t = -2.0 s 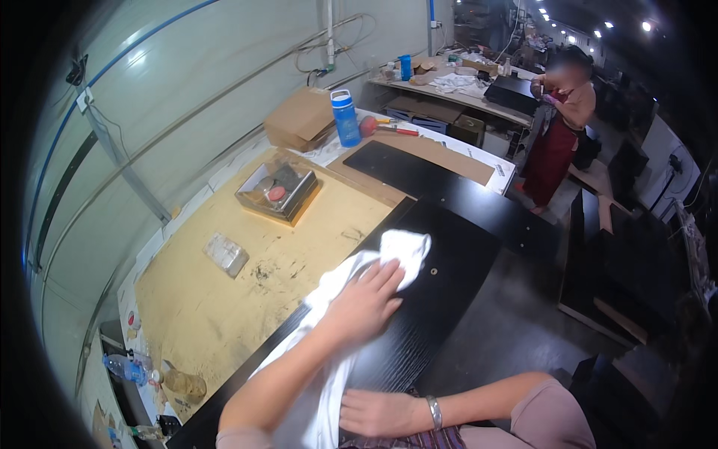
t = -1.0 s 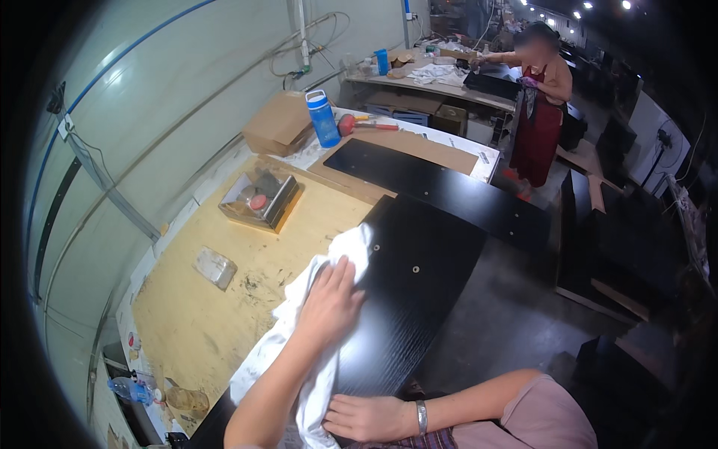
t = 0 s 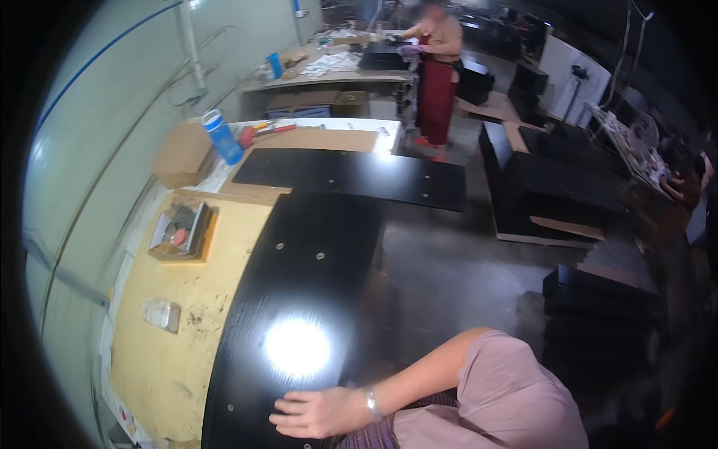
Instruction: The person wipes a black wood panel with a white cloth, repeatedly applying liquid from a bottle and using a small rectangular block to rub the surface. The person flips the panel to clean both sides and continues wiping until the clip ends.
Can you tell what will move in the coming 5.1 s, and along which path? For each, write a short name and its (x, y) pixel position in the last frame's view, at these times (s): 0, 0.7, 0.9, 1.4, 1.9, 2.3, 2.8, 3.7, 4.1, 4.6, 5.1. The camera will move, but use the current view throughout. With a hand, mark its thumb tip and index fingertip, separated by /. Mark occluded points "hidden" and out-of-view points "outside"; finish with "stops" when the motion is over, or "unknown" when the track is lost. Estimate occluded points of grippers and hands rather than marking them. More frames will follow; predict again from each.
white cloth: outside outside outside outside outside (231, 394) outside outside outside outside outside
black wood panel: (289, 359) outside (232, 448) (183, 408) (128, 331) (129, 342) (233, 363) (255, 399) (255, 399) (255, 399) (239, 415)
right hand: (306, 429)/(282, 423) (273, 415)/(255, 422) (186, 368)/(169, 355) (133, 300)/(147, 287) (106, 171)/(131, 155) (57, 222)/(68, 215) (131, 352)/(131, 328) (363, 425)/(367, 423) (403, 383)/(408, 381) (447, 384)/(442, 381) (235, 340)/(219, 320)

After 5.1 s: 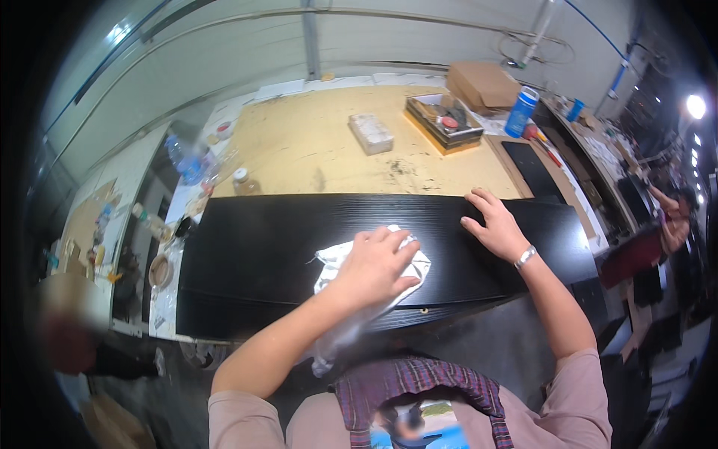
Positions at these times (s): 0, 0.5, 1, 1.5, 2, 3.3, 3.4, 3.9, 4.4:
white cloth: (361, 275) (344, 302) (188, 310) (325, 307) (311, 282) (363, 298) (428, 267) (517, 222) (503, 220)
black wood panel: (387, 249) (337, 267) (345, 273) (348, 279) (363, 273) (398, 264) (390, 269) (403, 280) (395, 283)
left hand: (411, 279)/(416, 244) (400, 300)/(388, 264) (197, 284)/(190, 273) (310, 274)/(311, 265) (306, 228)/(306, 223) (259, 223)/(254, 208) (261, 230)/(257, 222) stops
right hand: (466, 220)/(470, 199) (416, 229)/(417, 202) (415, 228)/(415, 202) (408, 235)/(409, 208) (409, 233)/(413, 206) (385, 281)/(372, 251) (487, 213)/(480, 201) (495, 247)/(499, 246) (499, 218)/(493, 219)

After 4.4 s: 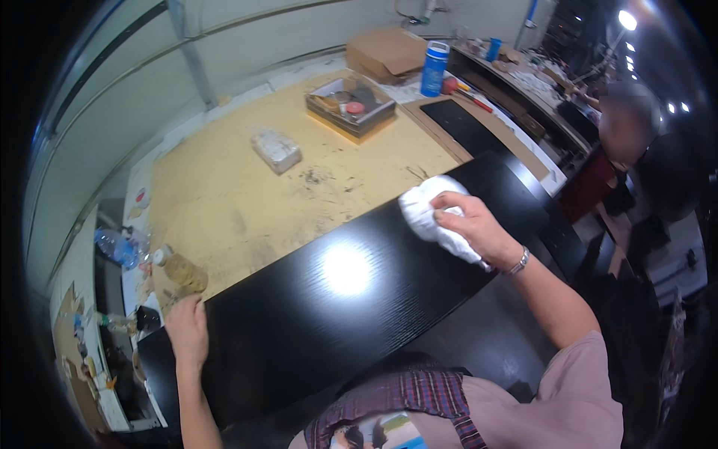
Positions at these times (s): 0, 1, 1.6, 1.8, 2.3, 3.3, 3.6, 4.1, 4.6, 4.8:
white cloth: (440, 216) (234, 374) (194, 397) (193, 386) (191, 376) (191, 358) (157, 391) (180, 370) (165, 388) (169, 381)
black wood panel: (353, 297) (327, 308) stops
white-capped bottle of yellowish liquid: (183, 271) (183, 271) (183, 271) (183, 271) (162, 262) (173, 252) (187, 259) (193, 264) stops
left hand: (202, 308)/(197, 299) (182, 393)/(194, 369) (138, 392)/(146, 372) (151, 382)/(160, 368) (147, 355)/(154, 340) (149, 329)/(155, 314) (119, 405)/(119, 392) (220, 358)/(207, 329) (169, 337)/(160, 322) (198, 345)/(186, 326)
right hand: (434, 217)/(428, 217) (232, 325)/(215, 306) (208, 262)/(215, 256) (195, 259)/(195, 241) (159, 266)/(162, 256) (173, 280)/(172, 269) (176, 260)/(186, 249) (211, 266)/(231, 251) (247, 287)/(282, 280) (248, 286)/(283, 280)

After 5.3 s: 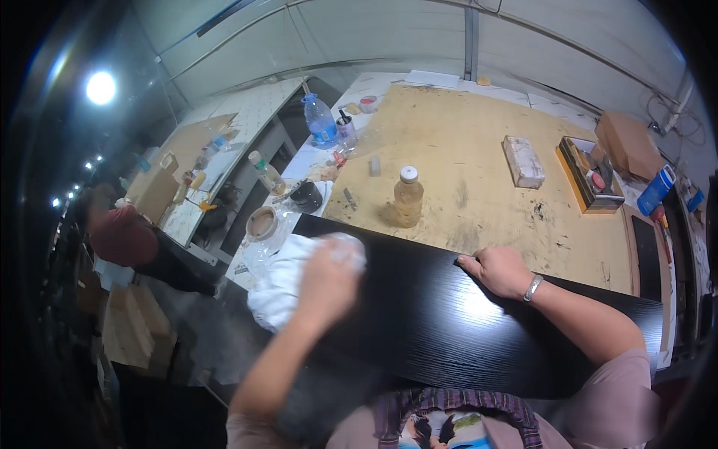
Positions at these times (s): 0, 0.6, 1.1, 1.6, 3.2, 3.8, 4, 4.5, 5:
white cloth: (297, 278) (304, 330) (370, 294) (522, 306) (641, 342) (644, 342) (642, 343) (635, 329) (622, 312)
black wood panel: (454, 317) (447, 308) (444, 321) (524, 336) (472, 302) (461, 292) (458, 292) (458, 297) (470, 323)
left hand: (357, 269)/(355, 248) (345, 332)/(342, 312) (421, 335)/(439, 293) (521, 350)/(553, 324) (628, 376)/(645, 384) (633, 367)/(640, 381) (629, 368)/(635, 380) (625, 346)/(634, 356) (619, 321)/(637, 323)
right hand: (458, 259)/(481, 275) (464, 257)/(486, 271) (458, 258)/(479, 273) (552, 396)/(571, 371) (535, 390)/(548, 363) (545, 389)/(579, 350) (556, 386)/(579, 351) (568, 383)/(584, 356) (636, 384)/(642, 380)

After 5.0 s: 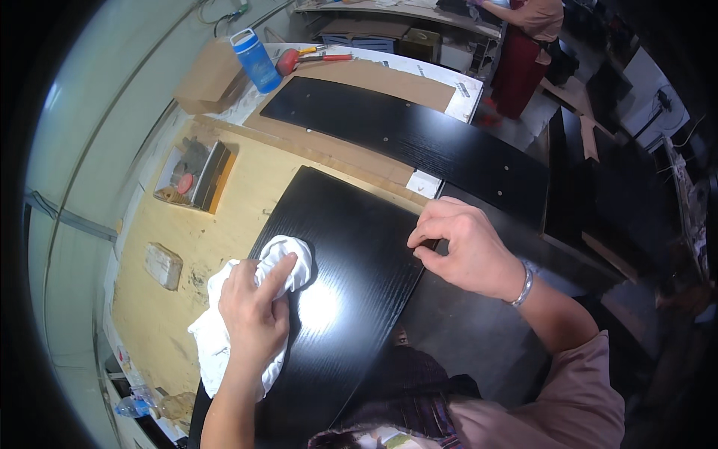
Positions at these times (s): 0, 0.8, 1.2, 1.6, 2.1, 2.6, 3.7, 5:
white cloth: (247, 314) (293, 293) (302, 294) (271, 328) (203, 445) outside outside outside
black wood panel: (305, 359) (283, 361) (270, 365) (281, 360) (324, 341) (324, 341) (324, 341) (328, 305)
white-capped bottle of yellowish liquid: (177, 405) (177, 405) (177, 405) (177, 405) (177, 405) (177, 405) (141, 415) (172, 408)
left hand: (274, 297)/(290, 261) (361, 321)/(391, 288) (370, 317)/(402, 289) (321, 346)/(348, 317) (176, 444)/(176, 427) outside outside (177, 443)/(178, 425)
right hand: (418, 256)/(415, 245) (350, 394)/(333, 366) (349, 397)/(330, 371) (348, 392)/(332, 366) (340, 374)/(327, 366) (170, 402)/(165, 385) (171, 438)/(166, 432) (286, 431)/(260, 416)

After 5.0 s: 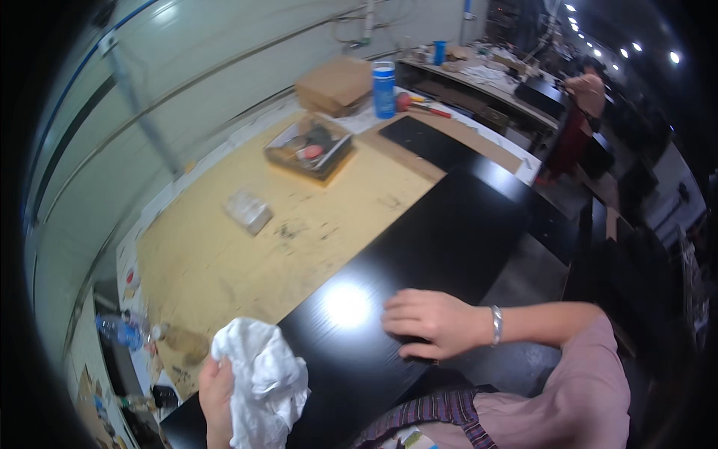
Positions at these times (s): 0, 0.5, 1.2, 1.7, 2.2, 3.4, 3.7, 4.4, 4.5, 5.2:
white cloth: (260, 379) (467, 216) (475, 205) (470, 208) (444, 213) (470, 173) (459, 179) (375, 220) (377, 220) (364, 282)
black wood panel: (370, 314) (320, 334) (316, 344) (319, 333) (320, 333) (342, 332) (350, 335) (388, 305) (392, 303) (344, 361)
left hand: (227, 358)/(239, 338) (492, 250)/(515, 243) (494, 232)/(519, 222) (490, 236)/(513, 228) (453, 227)/(476, 209) (494, 203)/(507, 198) (481, 207)/(492, 198) (393, 217)/(379, 223) (396, 216)/(381, 221) (430, 308)/(385, 261)
right hand: (398, 353)/(381, 330) (444, 342)/(426, 311) (442, 339)/(421, 312) (443, 328)/(427, 307) (437, 336)/(422, 312) (441, 336)/(423, 312) (453, 331)/(435, 308) (513, 223)/(512, 224) (514, 222)/(512, 223) (527, 210)/(528, 209)

